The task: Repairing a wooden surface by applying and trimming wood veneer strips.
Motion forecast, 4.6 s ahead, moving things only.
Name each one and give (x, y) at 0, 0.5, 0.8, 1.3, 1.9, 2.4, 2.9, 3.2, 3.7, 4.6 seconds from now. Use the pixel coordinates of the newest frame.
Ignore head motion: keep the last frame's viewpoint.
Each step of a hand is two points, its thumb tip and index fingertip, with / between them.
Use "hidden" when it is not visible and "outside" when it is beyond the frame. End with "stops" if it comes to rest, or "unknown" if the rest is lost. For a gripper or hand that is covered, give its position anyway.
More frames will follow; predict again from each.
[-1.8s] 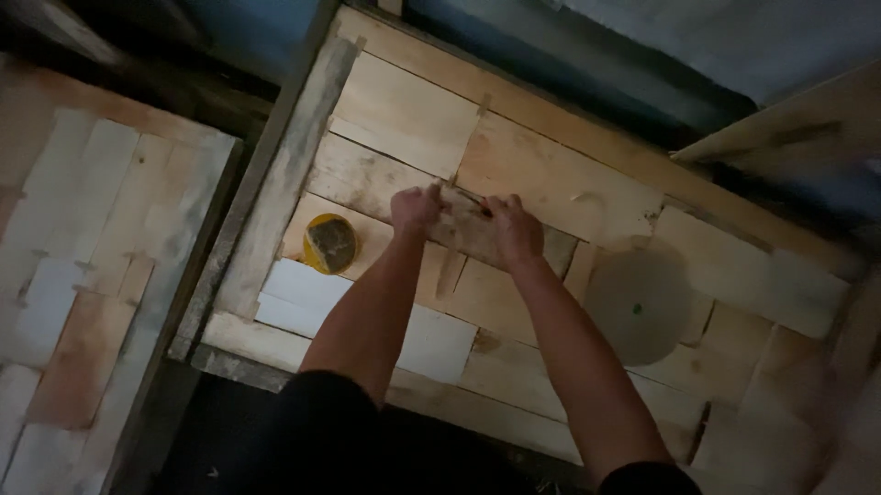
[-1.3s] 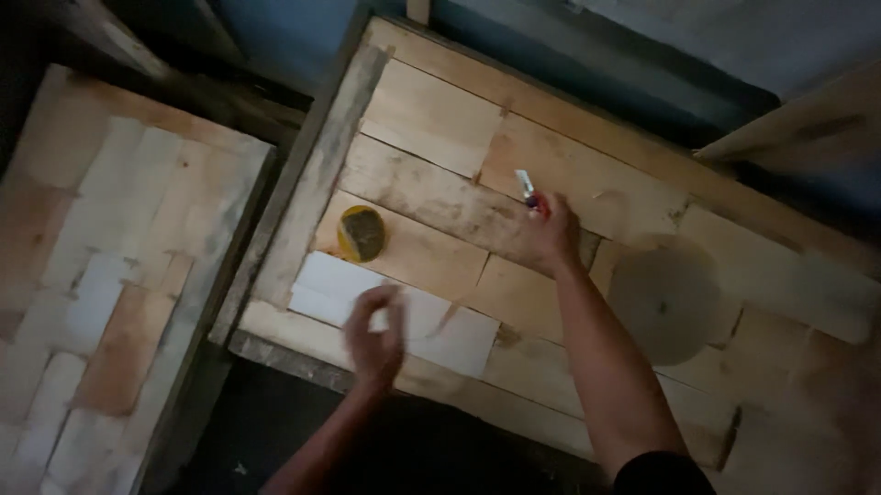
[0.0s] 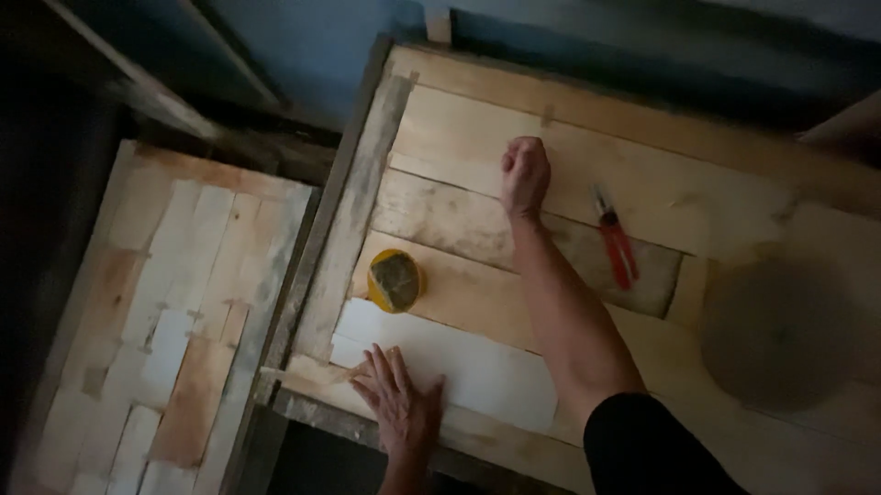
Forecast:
large roll of brown paper tape: (780, 336) (780, 336) (780, 336) (764, 341) (767, 360) (767, 374) outside outside outside outside
strip of perforated brown tape: (317, 377) (323, 369) (322, 375) (321, 387) (328, 397) (321, 396) (315, 395) (317, 389) (317, 380) (322, 366)
right hand: (526, 140)/(510, 147) (523, 139)/(505, 138) (561, 145)/(543, 139) (665, 344)/(762, 320) (658, 374)/(729, 325) (667, 389)/(727, 331) (774, 408)/(875, 384) (781, 405)/outside (654, 279)/(688, 256) (521, 146)/(519, 115)

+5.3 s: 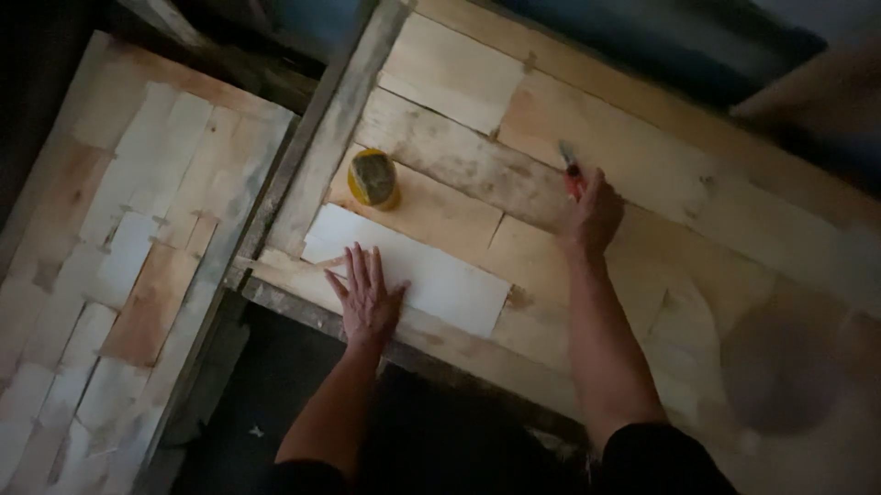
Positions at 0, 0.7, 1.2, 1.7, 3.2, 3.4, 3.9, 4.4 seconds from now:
red utility knife: (574, 177) (585, 279) (560, 301) (557, 297) (592, 309) stops
left hand: (406, 285)/(371, 249) (431, 317)/(414, 296) (483, 327)/(456, 294) (481, 326)/(455, 292) (470, 335)/(454, 297) stops
right hand: (573, 194)/(601, 165) (588, 300)/(601, 278) (571, 321)/(572, 300) (571, 327)/(573, 297) (499, 263)/(515, 224) (480, 249)/(501, 209) (484, 246)/(515, 211) (487, 244)/(511, 211)

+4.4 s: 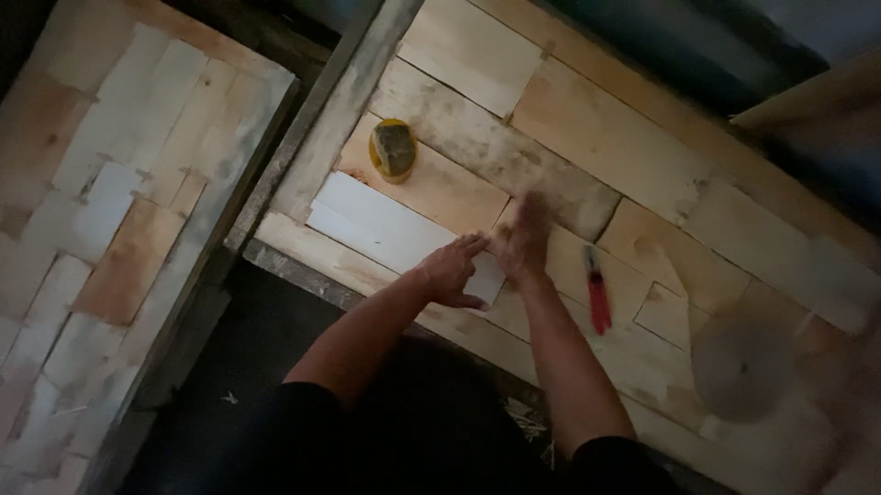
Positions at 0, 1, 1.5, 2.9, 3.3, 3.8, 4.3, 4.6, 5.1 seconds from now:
strip of perforated brown tape: hidden hidden hidden hidden hidden hidden (436, 293) (435, 296) (454, 246)
left hand: (483, 309)/(462, 278) (482, 311)/(464, 279) (482, 310)/(467, 275) (484, 314)/(459, 282) (482, 310)/(467, 278) (484, 311)/(492, 257) (492, 244)/(486, 231) (472, 267)/(453, 250) (459, 241)/(456, 232)
right hand: (500, 222)/(525, 191) (488, 223)/(516, 185) (485, 228)/(512, 191) (489, 220)/(517, 182) (481, 229)/(503, 194) (476, 232)/(504, 198) (512, 250)/(531, 212) (469, 282)/(493, 241) (484, 257)/(487, 234)

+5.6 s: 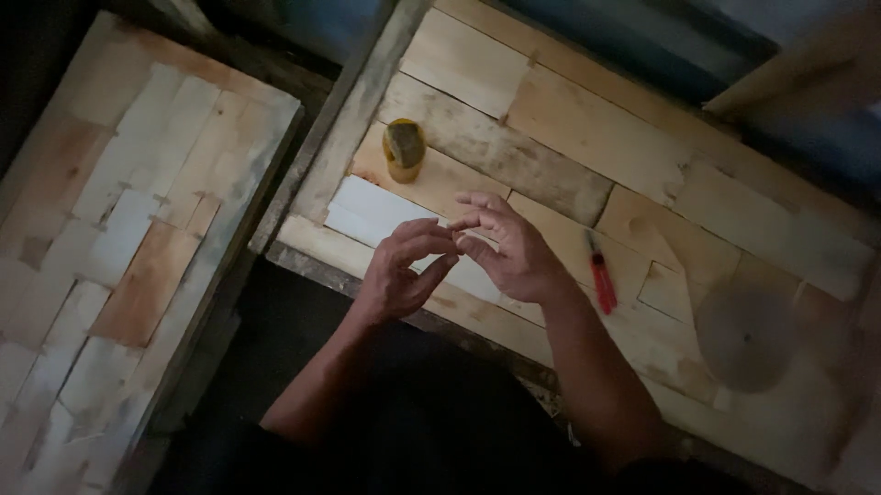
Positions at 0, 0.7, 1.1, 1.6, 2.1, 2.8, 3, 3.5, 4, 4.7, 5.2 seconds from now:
strip of perforated brown tape: (456, 242) (419, 247) (421, 241) (408, 266) (379, 241) (361, 244) (385, 241) (412, 253) (412, 210) (408, 190) (408, 180)
left hand: (453, 259)/(455, 249) (419, 240)/(422, 235) (423, 254)/(426, 241) (405, 215)/(402, 215) (335, 179)/(273, 163) (287, 203)/(198, 202) (282, 235)/(174, 228) (418, 247)/(417, 238) (416, 210)/(422, 211) (406, 176)/(410, 189) (401, 164)/(408, 178)
right hand: (461, 234)/(455, 223) (416, 253)/(425, 248) (426, 238)/(426, 226) (451, 226)/(447, 212) (423, 259)/(408, 257) (430, 267)/(429, 256) (459, 251)/(460, 237) (425, 223)/(421, 201) (419, 166)/(416, 143) (413, 139)/(419, 122) (393, 152)/(412, 119)

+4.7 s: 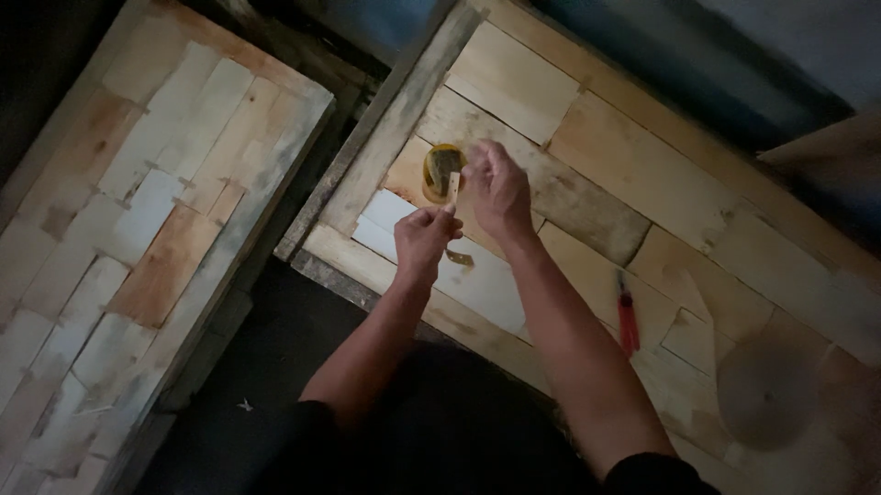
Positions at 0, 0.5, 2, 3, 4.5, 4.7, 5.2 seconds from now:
strip of perforated brown tape: (452, 220) (452, 209) (447, 222) (450, 221) (447, 237) (448, 245) (288, 236)
left hand: (451, 206)/(453, 219) (447, 192)/(451, 207) (443, 199)/(443, 209) (448, 203)/(451, 213) (441, 195)/(441, 205) (442, 200)/(439, 212) (309, 251)/(308, 247)
right hand: (464, 171)/(472, 153) (441, 180)/(462, 146) (439, 186)/(461, 147) (440, 182)/(457, 151) (435, 182)/(457, 148) (437, 183)/(463, 148) (483, 197)/(491, 172)

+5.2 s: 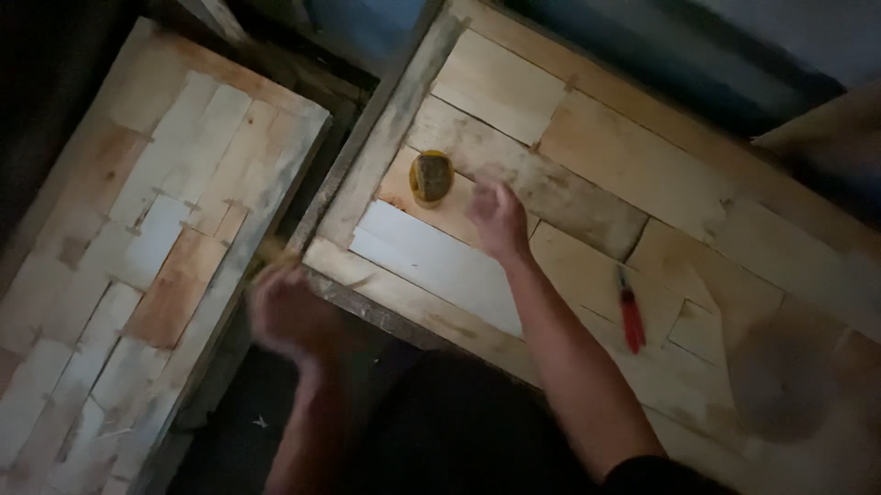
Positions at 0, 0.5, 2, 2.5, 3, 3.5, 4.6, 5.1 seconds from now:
strip of perforated brown tape: (273, 257) (485, 267) (520, 289) (517, 291) (517, 293) stops
left hand: (294, 270)/(292, 266) (484, 276)/(480, 283) (540, 257)/(534, 265) (529, 236)/(528, 250) (533, 234)/(524, 244) (541, 226)/(527, 246) stops
right hand: (470, 205)/(477, 180) (544, 267)/(542, 256) (556, 240)/(577, 224) (544, 220)/(562, 199) (546, 219)/(562, 199) (544, 219)/(559, 201) (553, 216)/(568, 206) (539, 220)/(569, 199)

